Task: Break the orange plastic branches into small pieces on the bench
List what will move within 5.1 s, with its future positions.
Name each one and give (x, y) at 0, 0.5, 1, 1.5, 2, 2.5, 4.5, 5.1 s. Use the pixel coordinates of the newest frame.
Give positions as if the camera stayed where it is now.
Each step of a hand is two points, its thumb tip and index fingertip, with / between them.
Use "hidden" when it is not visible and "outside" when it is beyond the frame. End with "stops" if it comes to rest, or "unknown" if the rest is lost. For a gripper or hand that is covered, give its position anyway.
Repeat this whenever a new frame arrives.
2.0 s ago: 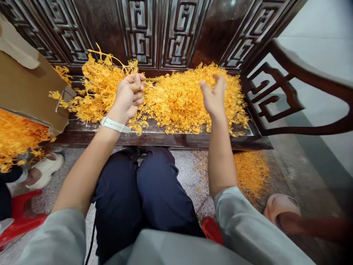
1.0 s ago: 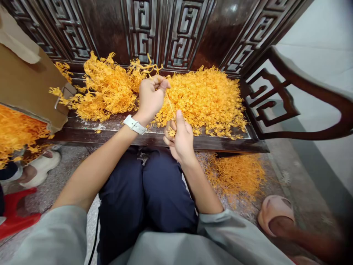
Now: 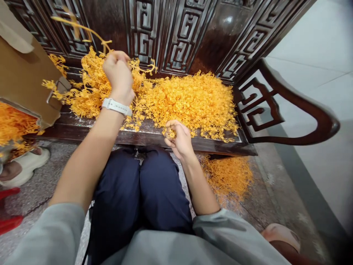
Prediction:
orange plastic branch: (108, 50) (144, 80) (140, 82) (138, 75) (89, 46) (146, 62) (107, 51) (117, 68)
left hand: (132, 65)/(133, 66) (154, 65)/(149, 78) (145, 69)/(138, 83) (143, 63)/(136, 76) (91, 37)/(89, 40) (132, 51)/(131, 49) (105, 56)/(101, 51) (115, 63)/(112, 63)
right hand: (170, 127)/(167, 126) (180, 88)/(179, 85) (175, 113)/(171, 120) (173, 142)/(171, 155) (187, 148)/(181, 162) (172, 92)/(158, 90) (186, 83)/(182, 81) (187, 103)/(178, 116)

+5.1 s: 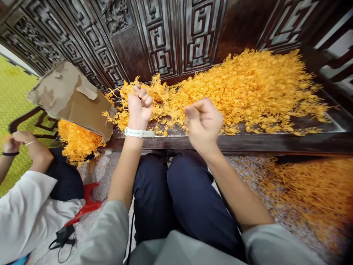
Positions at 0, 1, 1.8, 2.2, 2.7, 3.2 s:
orange plastic branch: (138, 90) (139, 94) (138, 89) (137, 78) (153, 102) (128, 80)
left hand: (137, 86)/(134, 88) (140, 91)/(136, 90) (136, 89)/(132, 81) (135, 81)/(129, 70) unknown

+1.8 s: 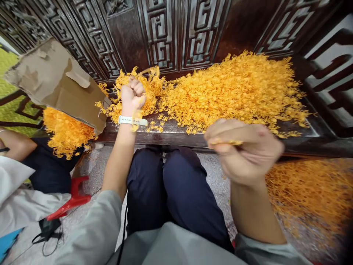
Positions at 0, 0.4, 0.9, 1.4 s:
orange plastic branch: (135, 81) (134, 68) (152, 95) (125, 70)
left hand: (133, 80)/(129, 71) (132, 71)/(127, 58) unknown
right hand: (208, 135)/(210, 140) (196, 97)/(201, 88) (183, 123)/(184, 134) (206, 95)/(223, 82)

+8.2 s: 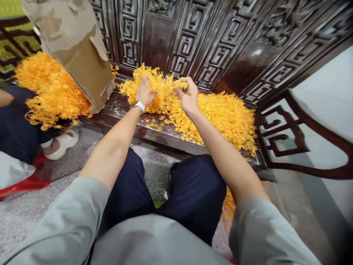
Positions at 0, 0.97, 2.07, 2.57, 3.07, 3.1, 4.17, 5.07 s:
orange plastic branch: (172, 85) (187, 134) (189, 144) (165, 165) (170, 163) (170, 163) hidden (206, 135)
right hand: (172, 85)/(173, 84) (225, 111)/(215, 117) (203, 130)/(203, 139) (209, 145)/(215, 148) (237, 127)/(229, 127) (231, 130)/(223, 128) (221, 146)/(220, 145) (220, 114)/(220, 119)

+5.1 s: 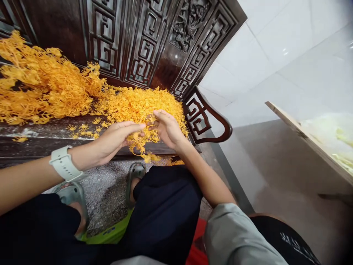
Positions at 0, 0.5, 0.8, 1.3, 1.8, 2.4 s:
orange plastic branch: (142, 138) (128, 156) (128, 158) (96, 153) (117, 148) (106, 153)
left hand: (146, 126)/(142, 131) (142, 129)/(141, 139) (142, 138)/(131, 149) (106, 122)/(107, 130) (111, 117)/(113, 125) (110, 128)/(111, 134)
right hand: (150, 114)/(154, 118) (139, 118)/(145, 126) (133, 129)/(138, 134) (153, 136)/(148, 135) (147, 128)/(147, 119) (140, 143)/(139, 133)

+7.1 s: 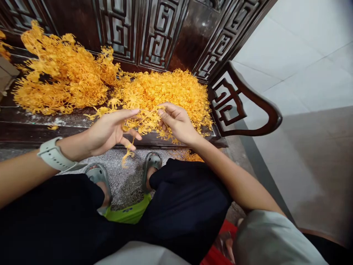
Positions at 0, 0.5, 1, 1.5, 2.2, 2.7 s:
orange plastic branch: (135, 124) (134, 118) (117, 112) (132, 134) (150, 152) (133, 159)
left hand: (142, 113)/(142, 119) (133, 109)/(132, 113) (116, 94)/(109, 101) (134, 125)/(125, 135) (151, 133)/(146, 136) (152, 140)/(143, 149)
right hand: (156, 112)/(157, 116) (153, 112)/(166, 123) (161, 118)/(173, 126) (167, 130)/(164, 122) (149, 140)/(154, 144) (149, 118)/(155, 130)

